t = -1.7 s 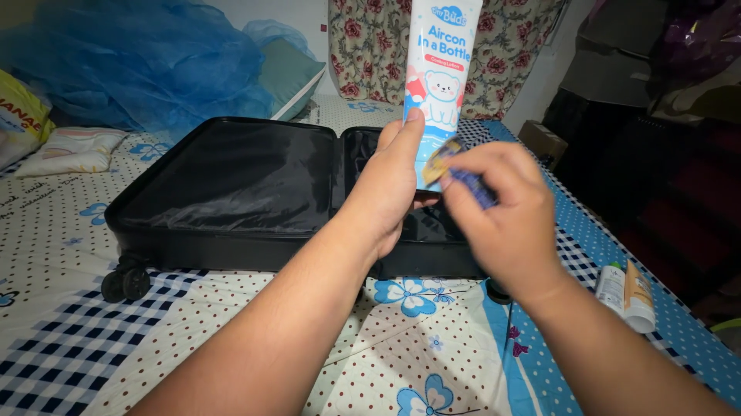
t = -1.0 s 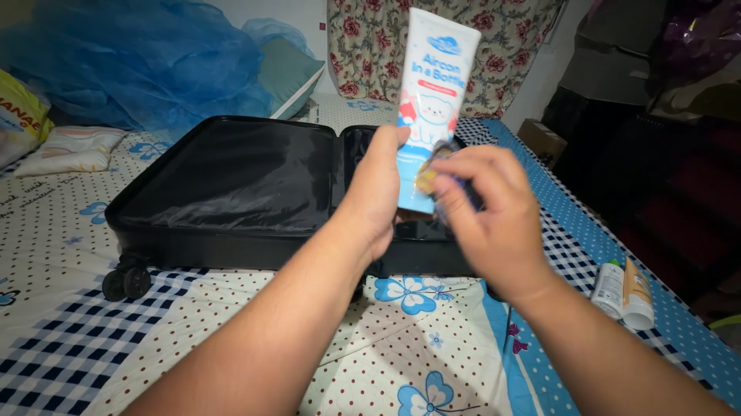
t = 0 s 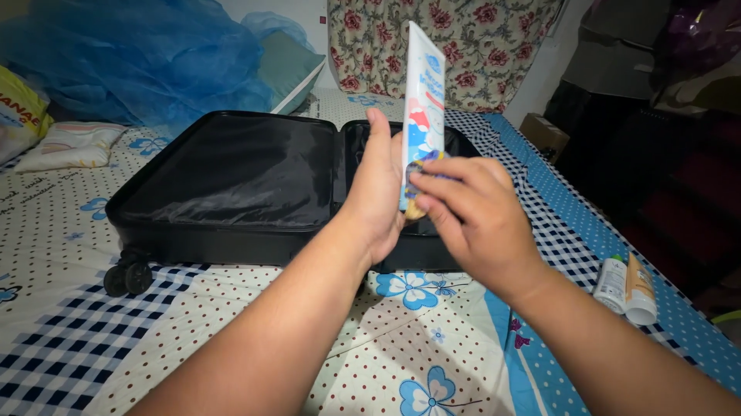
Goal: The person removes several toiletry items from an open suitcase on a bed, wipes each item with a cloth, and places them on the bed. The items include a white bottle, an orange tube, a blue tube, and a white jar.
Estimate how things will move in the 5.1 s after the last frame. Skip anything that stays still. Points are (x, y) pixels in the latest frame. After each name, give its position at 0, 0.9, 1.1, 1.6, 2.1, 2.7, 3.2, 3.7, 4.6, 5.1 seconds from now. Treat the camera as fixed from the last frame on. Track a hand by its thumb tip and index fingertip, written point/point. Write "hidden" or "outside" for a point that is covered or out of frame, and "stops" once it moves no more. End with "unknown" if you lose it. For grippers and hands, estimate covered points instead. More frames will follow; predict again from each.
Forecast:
white and blue lotion tube: (424, 116) (406, 105) (411, 99) (416, 92) (413, 86) (422, 92) (426, 104) (427, 100) (438, 117) (422, 118)
blue and yellow patterned cloth: (421, 185) (451, 198) (442, 187) (446, 189) (443, 207) (455, 196) (459, 195) (454, 199) (471, 155) (427, 170)
left hand: (372, 113)/(443, 135) (336, 96)/(425, 114) (365, 95)/(431, 111) (395, 98)/(427, 108) (381, 94)/(429, 104) (392, 102)/(433, 110) (400, 112)/(441, 121) (397, 110)/(437, 119) (422, 126)/(444, 134) (402, 122)/(428, 139)
right hand: (424, 204)/(419, 178) (448, 182)/(450, 171) (438, 180)/(440, 166) (443, 174)/(450, 163) (451, 167)/(448, 164) (456, 157)/(459, 158) (460, 157)/(464, 159) (454, 165)/(460, 164) (453, 153)/(472, 137) (442, 195)/(432, 172)

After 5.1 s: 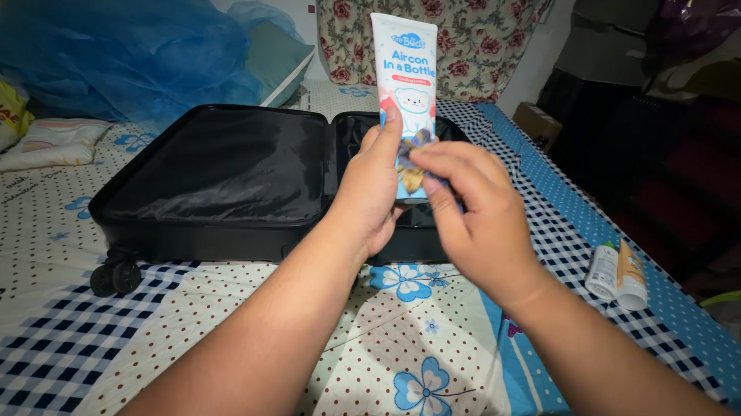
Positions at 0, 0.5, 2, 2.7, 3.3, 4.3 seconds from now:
white and blue lotion tube: (409, 106) (407, 107) (438, 117) (424, 123) (408, 116) (438, 165)
blue and yellow patterned cloth: (413, 159) (413, 174) (427, 158) (432, 183) (436, 193) (470, 137)
left hand: (388, 110)/(416, 128) (383, 114)/(413, 122) (391, 120)/(442, 136) (384, 128)/(429, 144) (370, 122)/(417, 129) (411, 151)/(438, 176)
right hand: (429, 186)/(419, 162) (430, 193)/(415, 173) (448, 171)/(430, 154) (453, 196)/(435, 182) (446, 207)/(439, 192) (486, 147)/(475, 135)

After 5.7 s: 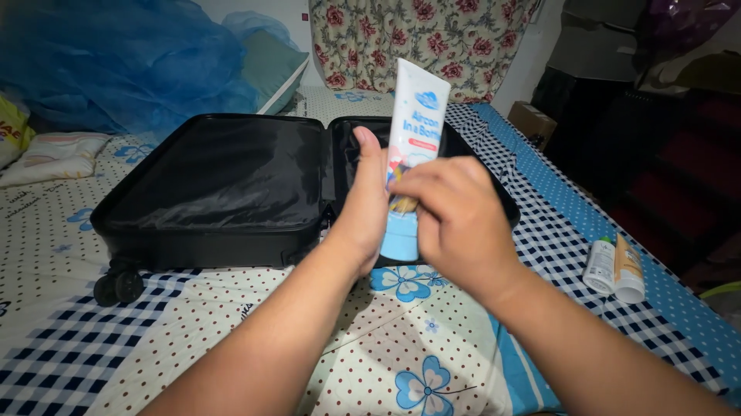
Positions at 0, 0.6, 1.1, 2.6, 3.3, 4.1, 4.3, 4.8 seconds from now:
white and blue lotion tube: (412, 157) (408, 161) (372, 157) (415, 171) (417, 170) (432, 210) (422, 209) (426, 214)
blue and yellow patterned cloth: (402, 191) (406, 189) (391, 237) (428, 208) (434, 191) (472, 177) (452, 194) (479, 166)
left hand: (359, 130)/(429, 154) (363, 138)/(429, 155) (338, 130)/(386, 141) (380, 154)/(410, 158) (385, 158)/(411, 163) (416, 188)/(428, 198) (408, 185)/(421, 197) (414, 192)/(425, 201)
right hand: (426, 204)/(399, 189) (422, 205)/(403, 185) (413, 252)/(389, 236) (425, 217)/(425, 205) (420, 209)/(415, 192) (451, 176)/(453, 166) (432, 205)/(435, 185) (454, 165)/(466, 151)

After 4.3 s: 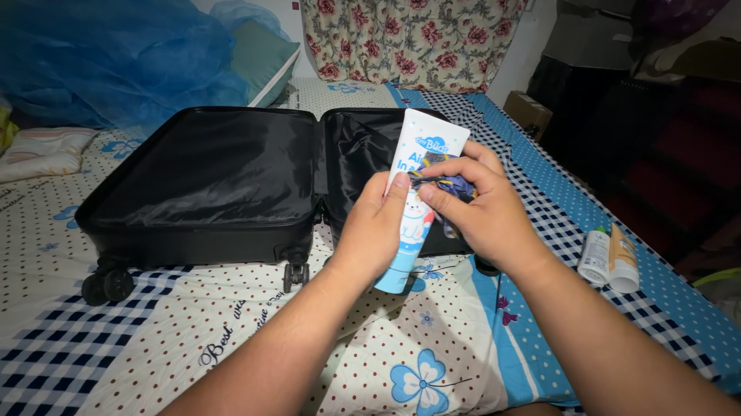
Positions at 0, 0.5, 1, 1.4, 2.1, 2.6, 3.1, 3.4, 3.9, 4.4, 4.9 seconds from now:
white and blue lotion tube: (417, 201) (421, 205) (414, 206) (417, 200) (423, 209) (413, 213) (404, 181) (398, 175) (414, 158) (395, 161) (376, 155)
blue and yellow patterned cloth: (446, 185) (473, 157) (448, 182) (452, 170) (429, 142) (401, 159) (444, 196) (432, 207) (451, 176) (414, 190) (415, 190)
left hand: (402, 176)/(415, 189) (408, 184)/(419, 193) (393, 176)/(417, 187) (391, 167)/(417, 165) (388, 170)/(433, 189) (389, 173)/(421, 180) (389, 154)/(404, 157) (377, 151)/(395, 156) (422, 179)/(375, 150) (374, 155)/(403, 165) (337, 149)/(390, 152)
right hand: (426, 196)/(429, 176) (448, 155)/(459, 142) (427, 191)/(430, 174) (434, 170)/(442, 155) (432, 154)/(429, 135) (413, 178)/(402, 156) (443, 176)/(436, 168) (412, 187)/(406, 179) (426, 179)/(445, 159) (409, 197)/(410, 193) (409, 191)/(407, 177)

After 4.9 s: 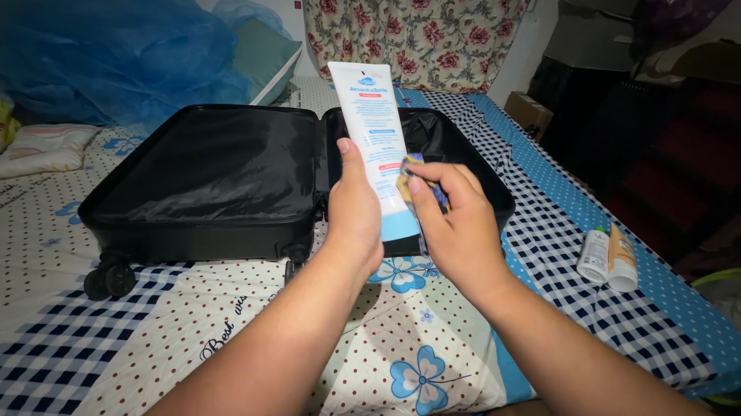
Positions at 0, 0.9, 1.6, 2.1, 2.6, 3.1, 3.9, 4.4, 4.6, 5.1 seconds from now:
white and blue lotion tube: (377, 150) (379, 132) (425, 186) (394, 157) (421, 212) (392, 164) (414, 155) (530, 153) (567, 150) (590, 199)
blue and yellow patterned cloth: (417, 185) (399, 196) (453, 122) (405, 193) (426, 131) (400, 197) (453, 225) (544, 215) (579, 209) (602, 247)
left hand: (339, 144)/(391, 147) (342, 127)/(390, 128) (389, 167)/(423, 180) (357, 155)/(395, 162) (398, 178)/(417, 188) (334, 157)/(402, 168) (395, 138)/(423, 151) (517, 182)/(499, 164) (561, 200)/(542, 157) (575, 238)/(578, 201)
right hand: (411, 186)/(409, 172) (409, 209)/(401, 191) (451, 132)/(452, 105) (387, 236)/(376, 201) (425, 153)/(424, 118) (384, 243)/(371, 207) (433, 186)/(423, 177) (529, 175)/(522, 170) (568, 170)/(553, 168) (596, 210)/(600, 211)

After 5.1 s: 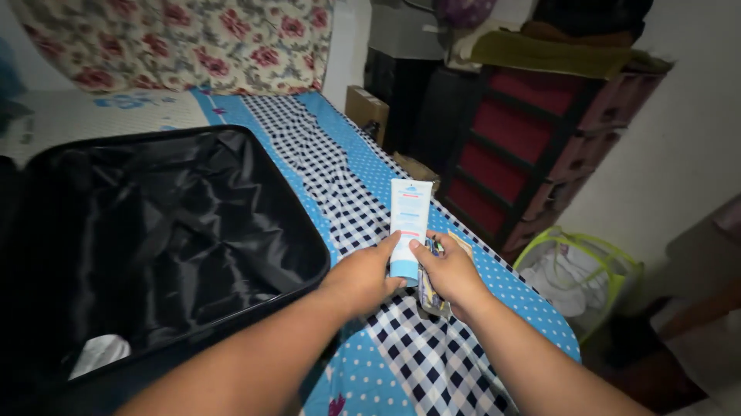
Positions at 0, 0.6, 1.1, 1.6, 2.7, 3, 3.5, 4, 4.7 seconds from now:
white and blue lotion tube: (408, 226) (396, 263) (401, 265) (395, 267) (379, 272) stops
blue and yellow patterned cloth: (431, 283) (460, 285) (447, 290) (448, 298) (203, 303) (177, 331) (170, 323) (180, 334) (182, 247)
round white jar: (101, 355) (101, 355) (101, 355) (101, 355) (101, 355) (119, 354) (131, 344) (122, 345) outside
orange tube with white cap: (461, 244) (464, 259) (453, 264) (449, 271) stops
white bottle with green cap: (436, 275) (439, 277) (429, 274) (416, 279) stops
left hand: (399, 285)/(395, 234) (395, 301)/(395, 267) (393, 301)/(398, 273) (391, 303)/(391, 266) (80, 344)/(70, 321) (93, 366)/(110, 344) (112, 373)/(133, 325) (131, 367)/(101, 328) outside
right hand: (413, 243)/(422, 235) (443, 293)/(460, 272) (432, 295)/(444, 284) (439, 289)/(442, 284) (194, 299)/(195, 285) (153, 315)/(168, 301) (158, 322)/(178, 306) (170, 324)/(188, 316) (185, 234)/(176, 210)

